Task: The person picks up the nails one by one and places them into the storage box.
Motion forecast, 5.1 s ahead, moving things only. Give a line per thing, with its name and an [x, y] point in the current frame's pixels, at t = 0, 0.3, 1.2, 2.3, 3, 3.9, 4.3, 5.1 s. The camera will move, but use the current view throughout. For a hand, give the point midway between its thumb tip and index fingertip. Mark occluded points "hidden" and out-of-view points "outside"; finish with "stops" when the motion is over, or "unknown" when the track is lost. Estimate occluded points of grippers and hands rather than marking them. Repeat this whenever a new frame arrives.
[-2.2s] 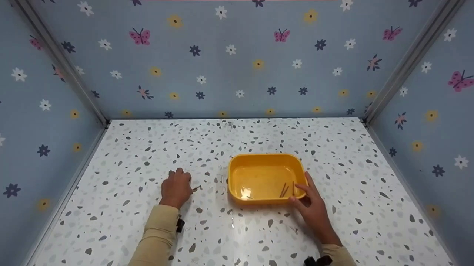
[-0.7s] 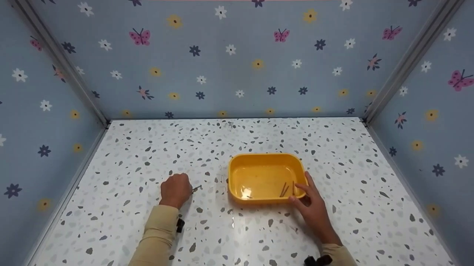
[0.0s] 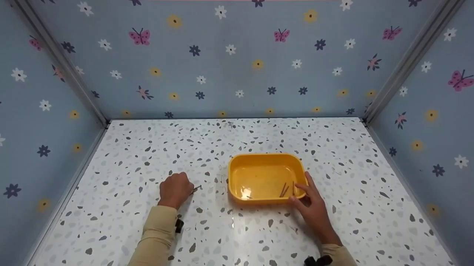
thin metal nail: hidden hidden hidden [207, 174] [216, 172] [229, 168] [238, 169] [255, 180]
left hand: [182, 183] [182, 178] [187, 176] [198, 169] [206, 165] [217, 162] [226, 163] [244, 173]

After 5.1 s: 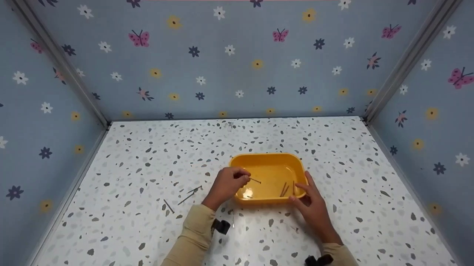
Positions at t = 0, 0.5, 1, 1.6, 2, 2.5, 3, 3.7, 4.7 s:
thin metal nail: [255, 180] [259, 184] [262, 190] stops
left hand: [244, 173] [249, 176] [253, 181] [257, 184] [257, 186] [257, 185] [258, 184] [258, 184] [255, 180]

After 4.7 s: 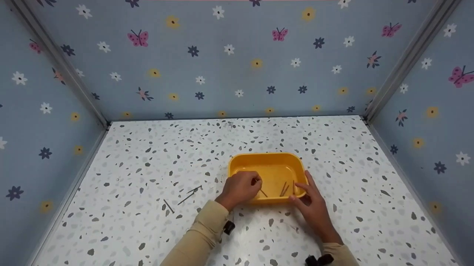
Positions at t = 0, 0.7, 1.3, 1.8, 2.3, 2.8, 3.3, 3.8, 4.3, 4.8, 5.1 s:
left hand: [255, 180] [251, 181] [244, 180] [236, 181] [225, 179] [215, 184] [204, 187] [189, 188] [184, 189] stops

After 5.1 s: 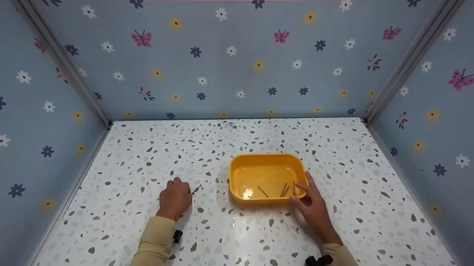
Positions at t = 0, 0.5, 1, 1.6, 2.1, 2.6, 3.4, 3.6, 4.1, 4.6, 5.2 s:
thin metal nail: hidden hidden hidden hidden [196, 181] hidden hidden hidden hidden hidden [254, 188]
left hand: [184, 190] [182, 190] [185, 187] [188, 184] [191, 178] [195, 180] [211, 173] [217, 169] [240, 169] [245, 175] [246, 175]

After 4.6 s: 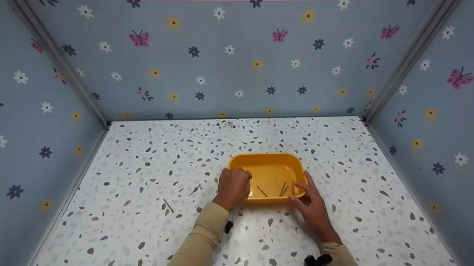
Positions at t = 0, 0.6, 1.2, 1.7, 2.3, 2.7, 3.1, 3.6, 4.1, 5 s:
thin metal nail: [195, 190] [195, 190] [195, 190] [195, 190] hidden hidden hidden hidden [211, 177] [243, 172]
left hand: [244, 175] [244, 175] [238, 172] [225, 168] [203, 173] [192, 177] [192, 181] [194, 172] [207, 162] [233, 161]

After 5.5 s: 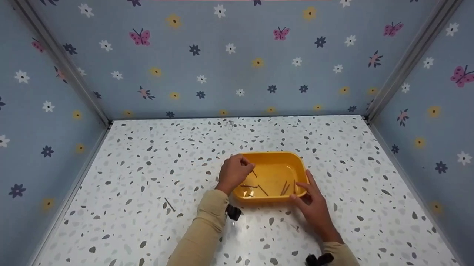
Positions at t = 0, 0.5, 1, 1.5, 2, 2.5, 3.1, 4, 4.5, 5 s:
thin metal nail: [254, 173] [258, 176] [259, 177] [262, 187] stops
left hand: [246, 162] [251, 166] [250, 164] [240, 163] [217, 179] [186, 191] [166, 205] [166, 204] [165, 206] [168, 199]

